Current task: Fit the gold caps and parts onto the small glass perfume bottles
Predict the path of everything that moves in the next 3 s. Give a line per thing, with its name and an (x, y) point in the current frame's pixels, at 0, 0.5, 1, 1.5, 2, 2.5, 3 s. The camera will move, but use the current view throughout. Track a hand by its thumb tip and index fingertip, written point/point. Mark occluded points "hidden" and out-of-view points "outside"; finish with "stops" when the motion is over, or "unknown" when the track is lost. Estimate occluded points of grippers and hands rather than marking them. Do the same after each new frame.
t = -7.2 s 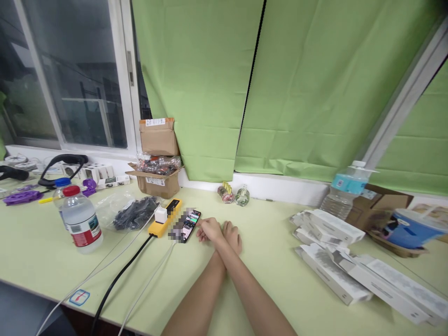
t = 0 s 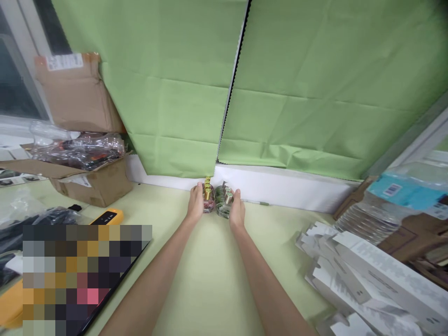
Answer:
left hand: (199, 183)/(204, 186) (202, 185)/(207, 188) (201, 185)/(207, 189) (202, 188)/(206, 187) (204, 193)/(206, 188) (203, 193)/(207, 191) (194, 185)/(200, 185)
right hand: (239, 191)/(229, 191) (235, 191)/(225, 194) (234, 193)/(227, 192) (240, 194)/(230, 193) (238, 199)/(224, 199) unknown

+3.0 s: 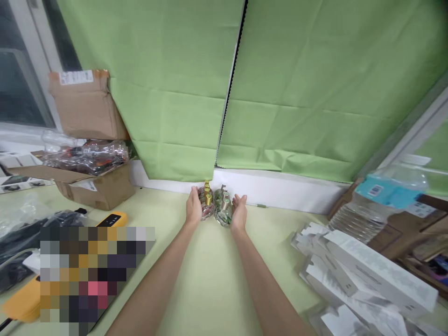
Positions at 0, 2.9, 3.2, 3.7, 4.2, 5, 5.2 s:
pink glass perfume bottle with gold cap: (206, 204) (209, 205) (210, 205) hidden hidden (206, 216) (205, 214)
green glass perfume bottle with silver cap: (223, 208) hidden hidden (223, 214) (223, 215) (225, 221) (225, 219)
left hand: (194, 189)/(199, 189) (204, 194)/(205, 188) (205, 195)/(207, 189) unknown

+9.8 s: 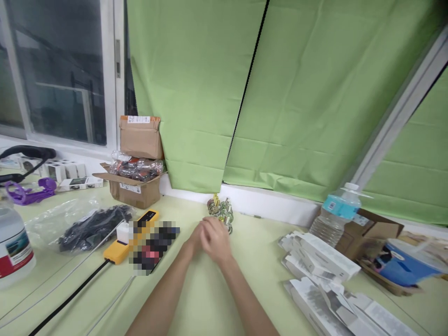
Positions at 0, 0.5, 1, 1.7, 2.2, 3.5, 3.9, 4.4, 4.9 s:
pink glass perfume bottle with gold cap: hidden hidden (220, 230) (221, 230) (225, 231) (229, 233) (228, 235) (231, 233) (233, 233)
green glass perfume bottle with silver cap: (227, 227) (228, 227) (223, 227) (217, 227) stops
right hand: (205, 228)/(200, 223) (232, 230)/(231, 222) (225, 239)/(225, 222) (222, 238)/(225, 223) (225, 236)/(226, 226) (225, 233)/(223, 227) (221, 236)/(222, 228) (223, 236)/(224, 228) (225, 233)/(231, 230)

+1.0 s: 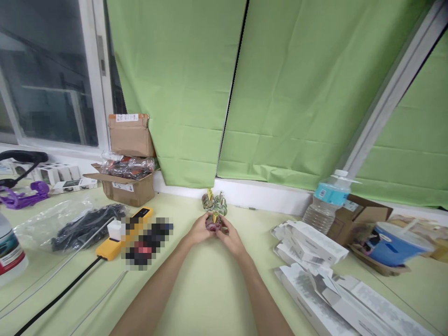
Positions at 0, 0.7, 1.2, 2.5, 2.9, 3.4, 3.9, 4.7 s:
pink glass perfume bottle with gold cap: (213, 223) (214, 223) (217, 224) (221, 225) (220, 227) (223, 225) (226, 225) (227, 225)
left hand: (221, 236)/(217, 216) (220, 238)/(216, 217) (218, 235)/(212, 217) (220, 236)/(217, 219) (220, 238)/(216, 221) (216, 237)/(214, 218) (215, 230)/(211, 223) (214, 231)/(211, 224)
right hand: (218, 231)/(219, 215) (215, 231)/(218, 216) (217, 228)/(220, 219) (217, 226)/(216, 220) (213, 229)/(214, 221) (215, 228)/(217, 220) (217, 226)/(224, 223) (218, 225)/(223, 219)

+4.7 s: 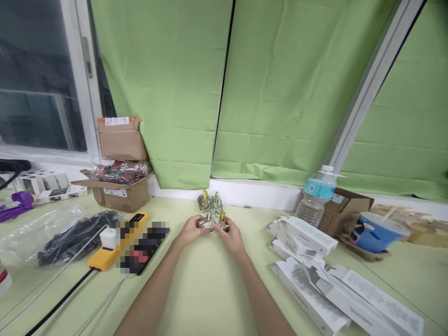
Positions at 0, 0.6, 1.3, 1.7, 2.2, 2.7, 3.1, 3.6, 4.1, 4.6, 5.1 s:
left hand: (211, 231)/(208, 225) (211, 232)/(207, 226) (211, 231)/(207, 225) (208, 228)/(205, 222) (208, 229)/(207, 220) (207, 223)/(209, 219) (214, 232)/(212, 221) stops
right hand: (215, 225)/(220, 219) (213, 226)/(218, 220) (213, 228)/(218, 221) (214, 228)/(216, 230) (210, 230)/(216, 231) (210, 232)/(214, 224) stops

